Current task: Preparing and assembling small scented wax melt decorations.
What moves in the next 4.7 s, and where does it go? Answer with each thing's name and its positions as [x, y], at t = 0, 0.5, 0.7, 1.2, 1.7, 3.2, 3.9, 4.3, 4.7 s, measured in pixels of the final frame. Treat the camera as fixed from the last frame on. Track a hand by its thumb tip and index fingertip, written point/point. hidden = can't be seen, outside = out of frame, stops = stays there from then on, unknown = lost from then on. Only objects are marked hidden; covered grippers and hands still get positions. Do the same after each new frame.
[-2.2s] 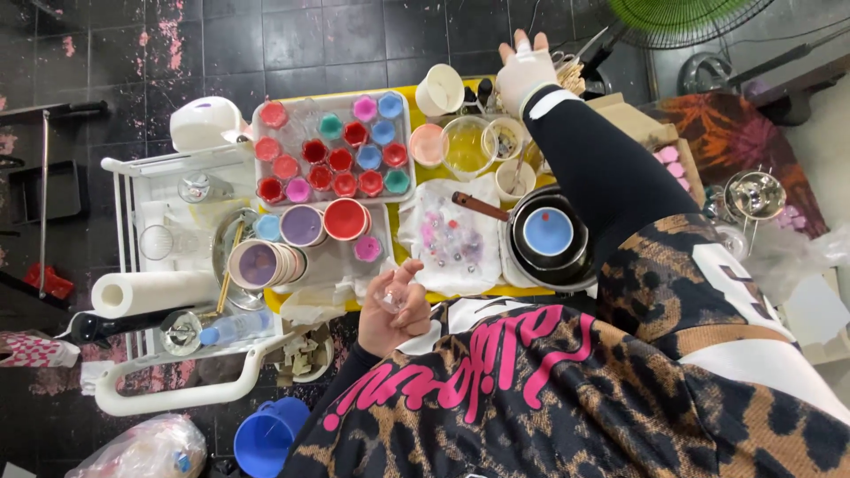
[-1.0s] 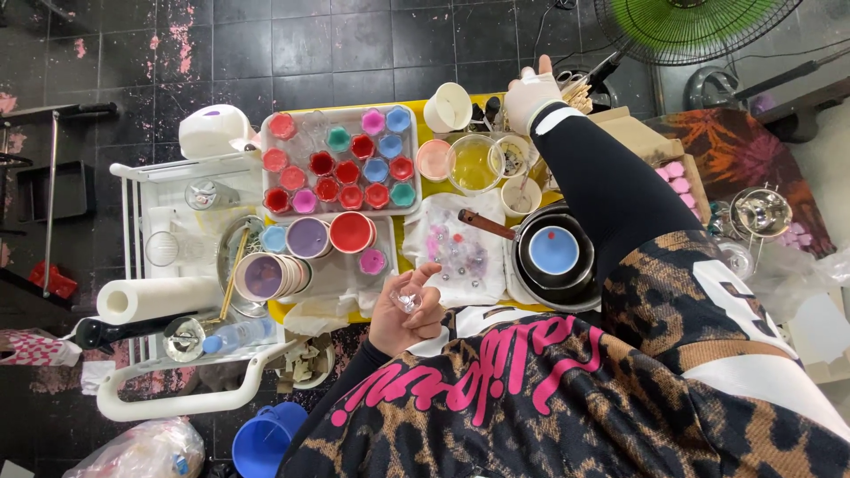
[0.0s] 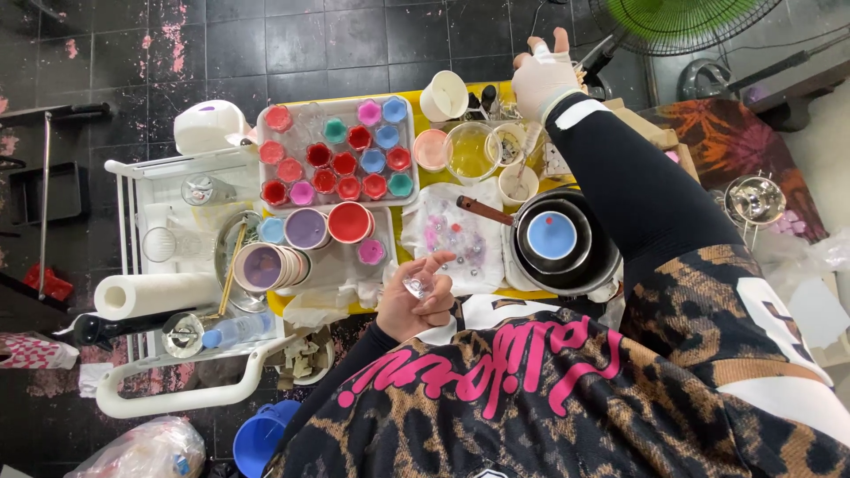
small clear plastic mold cup: [418, 285] [422, 282] [420, 282] [412, 267] [421, 265] [424, 275] [434, 285] [450, 299] [446, 300]
left hand: [420, 259]/[449, 258] [426, 256]/[454, 256] [424, 256]/[452, 255] [418, 241]/[447, 243] [429, 240]/[458, 245] [433, 252]/[460, 257] [443, 257]/[462, 270] [462, 265]/[477, 289] [458, 268]/[474, 281]
right hand: [526, 94]/[522, 86] [538, 88]/[541, 82] [545, 77]/[551, 76] [530, 171]/[544, 166] [479, 265]/[480, 263] [489, 278]/[496, 271] [501, 262]/[503, 261] [489, 279]/[496, 273] [476, 287]/[486, 275]

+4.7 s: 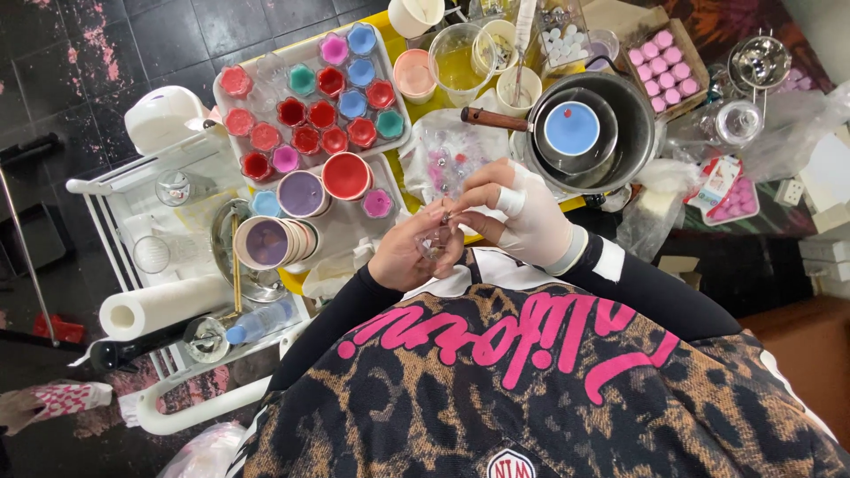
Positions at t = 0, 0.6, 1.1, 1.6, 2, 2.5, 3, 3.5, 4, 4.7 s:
small clear plastic mold cup: [432, 244] [434, 238] [429, 232] [433, 241] [432, 242] [432, 243] [432, 239] [441, 240] [449, 240] [437, 230]
thin wooden toothpick: hidden [448, 207] hidden hidden hidden hidden hidden hidden [453, 238] hidden
left hand: [436, 208]/[457, 218] [432, 200]/[451, 210] [414, 198]/[440, 212] [430, 203]/[447, 219] [432, 202]/[445, 219] [434, 203]/[445, 218] [433, 201]/[443, 212] [436, 200]/[448, 213] [448, 200]/[460, 215] [407, 218]/[452, 221]
right hand: [458, 223]/[464, 208] [452, 212]/[459, 200] [462, 228]/[452, 221] [452, 245]/[440, 242] [451, 248]/[436, 239] [449, 249]/[436, 239] [449, 248]/[439, 238] [449, 247]/[441, 240] [458, 248]/[450, 234] [443, 263]/[426, 210]

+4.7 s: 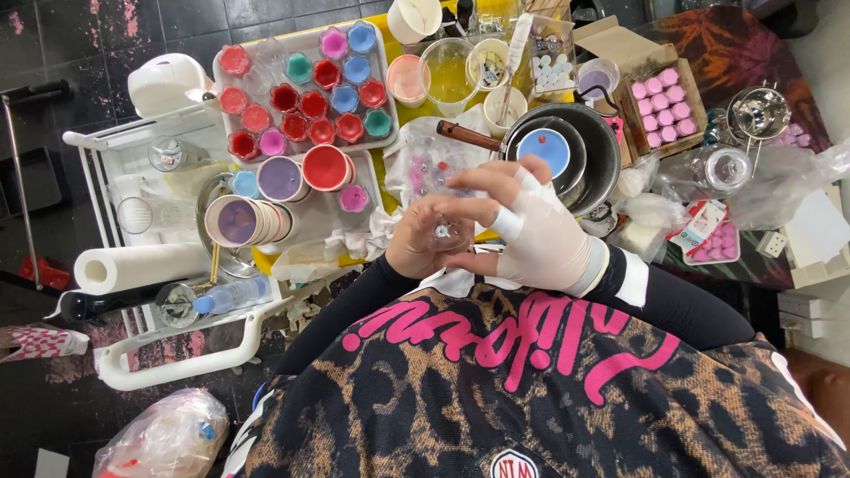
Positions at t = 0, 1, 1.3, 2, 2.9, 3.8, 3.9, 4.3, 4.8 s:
small clear plastic mold cup: hidden hidden hidden hidden [467, 195] [404, 220] [398, 220] [404, 220] [414, 231]
left hand: [417, 217]/[459, 225] [453, 151]/[451, 141] [470, 149]/[463, 148] [446, 207]/[441, 203] [459, 202]/[457, 195] [388, 179]/[418, 200] [382, 180]/[409, 202] [398, 189]/[414, 214] [411, 193]/[430, 219]
right hand: [451, 265]/[444, 209] [497, 259]/[489, 224] [494, 256]/[488, 225] [492, 168]/[491, 156] [468, 211]/[455, 183] [478, 205]/[479, 195] [479, 217]/[485, 210] [479, 230]/[470, 224] [481, 236]/[480, 225]

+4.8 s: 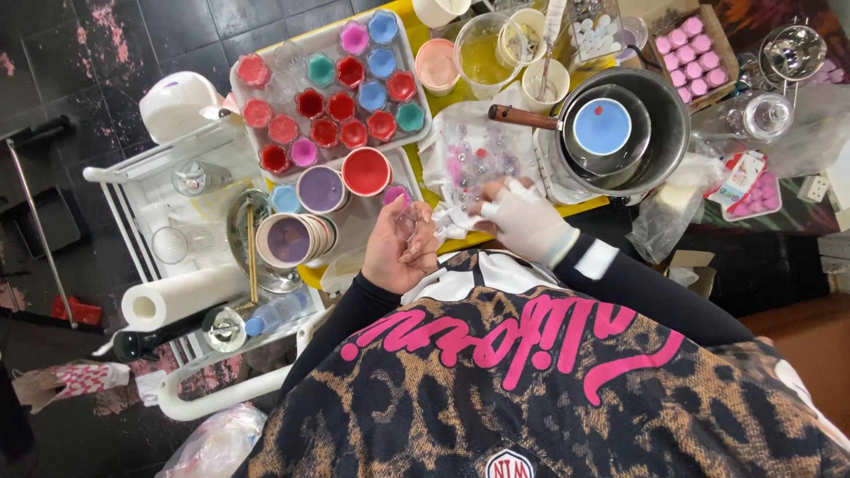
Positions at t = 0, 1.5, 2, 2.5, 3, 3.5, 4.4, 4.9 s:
small clear plastic mold cup: [408, 234] [428, 224] [425, 228] [435, 226] [460, 216] [461, 219] hidden hidden
left hand: [401, 196]/[422, 220] [407, 192]/[436, 206] [405, 197]/[433, 209] [425, 203]/[437, 204] [459, 173]/[476, 189] [464, 185]/[476, 196] [460, 198]/[469, 203] [460, 197]/[462, 204]
right hand: [478, 230]/[477, 218] [515, 25]/[510, 9] [509, 27]/[502, 14] [518, 39]/[524, 31] [495, 180]/[474, 167] [488, 206]/[477, 193] [502, 198]/[476, 185] [485, 180]/[488, 173]

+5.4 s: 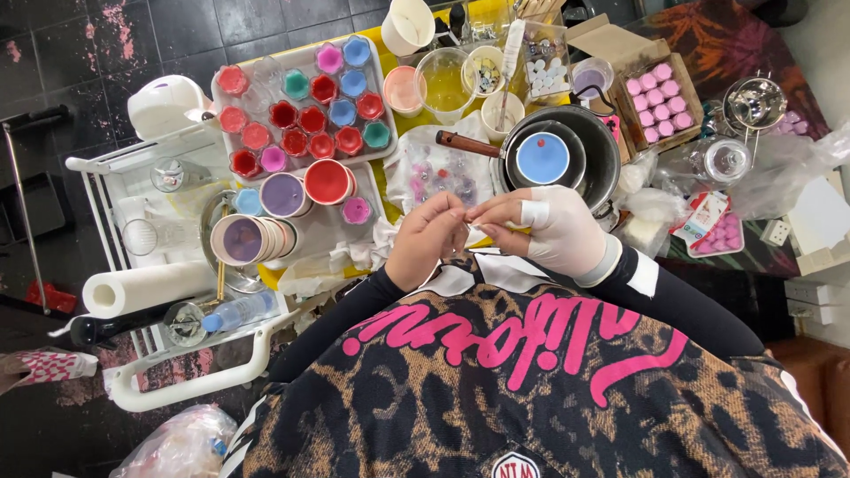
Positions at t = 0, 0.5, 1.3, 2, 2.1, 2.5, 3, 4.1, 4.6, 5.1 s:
small clear plastic mold cup: [452, 239] [441, 212] [451, 220] [457, 232] stops
small yellow adhesive tab: [469, 222] [438, 228] hidden hidden hidden hidden hidden hidden hidden hidden
left hand: [456, 210]/[461, 220] [418, 187]/[451, 189] [410, 182]/[468, 205] [425, 197]/[476, 220] [425, 197]/[476, 220] [424, 196]/[474, 221] [415, 194]/[471, 214] [419, 199]/[468, 205] [417, 199]/[467, 205] [411, 188]/[469, 206]
right hand: [488, 233]/[486, 226] [472, 255]/[454, 243] [473, 230]/[477, 222] [469, 234]/[466, 230] [469, 234]/[466, 230] [470, 243]/[463, 234] [471, 235]/[473, 219] [462, 230]/[461, 213] stops

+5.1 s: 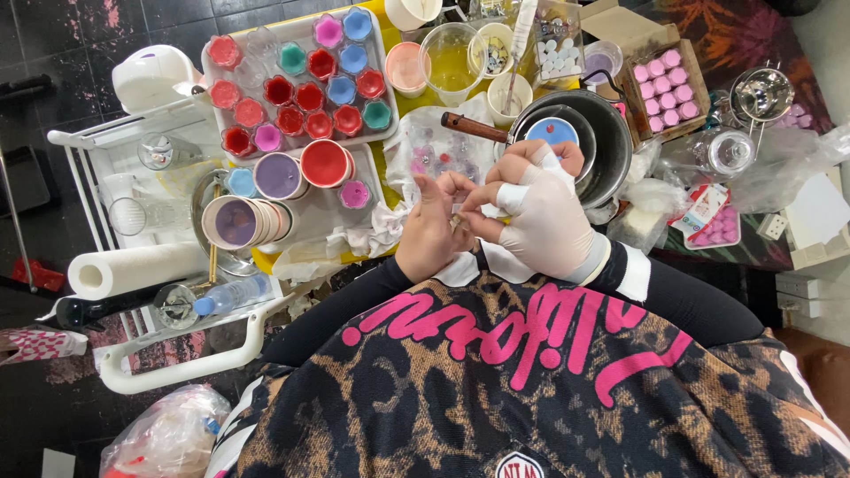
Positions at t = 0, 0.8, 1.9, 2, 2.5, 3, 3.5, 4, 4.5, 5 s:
small clear plastic mold cup: [458, 218] [445, 201] [415, 218] [417, 219] [434, 231] [470, 239] [472, 246] [475, 255] [469, 255] [463, 235]
left hand: [418, 176]/[476, 196] [410, 170]/[462, 174] [386, 179]/[420, 195] [390, 181]/[425, 198] [427, 192]/[447, 217] [473, 205]/[486, 215] [478, 214]/[489, 223] [478, 221]/[487, 237] [474, 222]/[493, 230] [448, 191]/[486, 211]
right hand: [469, 219]/[473, 208] [461, 231]/[457, 223] [478, 214]/[471, 208] [478, 214]/[474, 207] [494, 209]/[489, 203] [496, 223]/[498, 209] [499, 224]/[500, 213] [502, 227]/[500, 214] [496, 238]/[492, 207] [503, 220]/[508, 209]

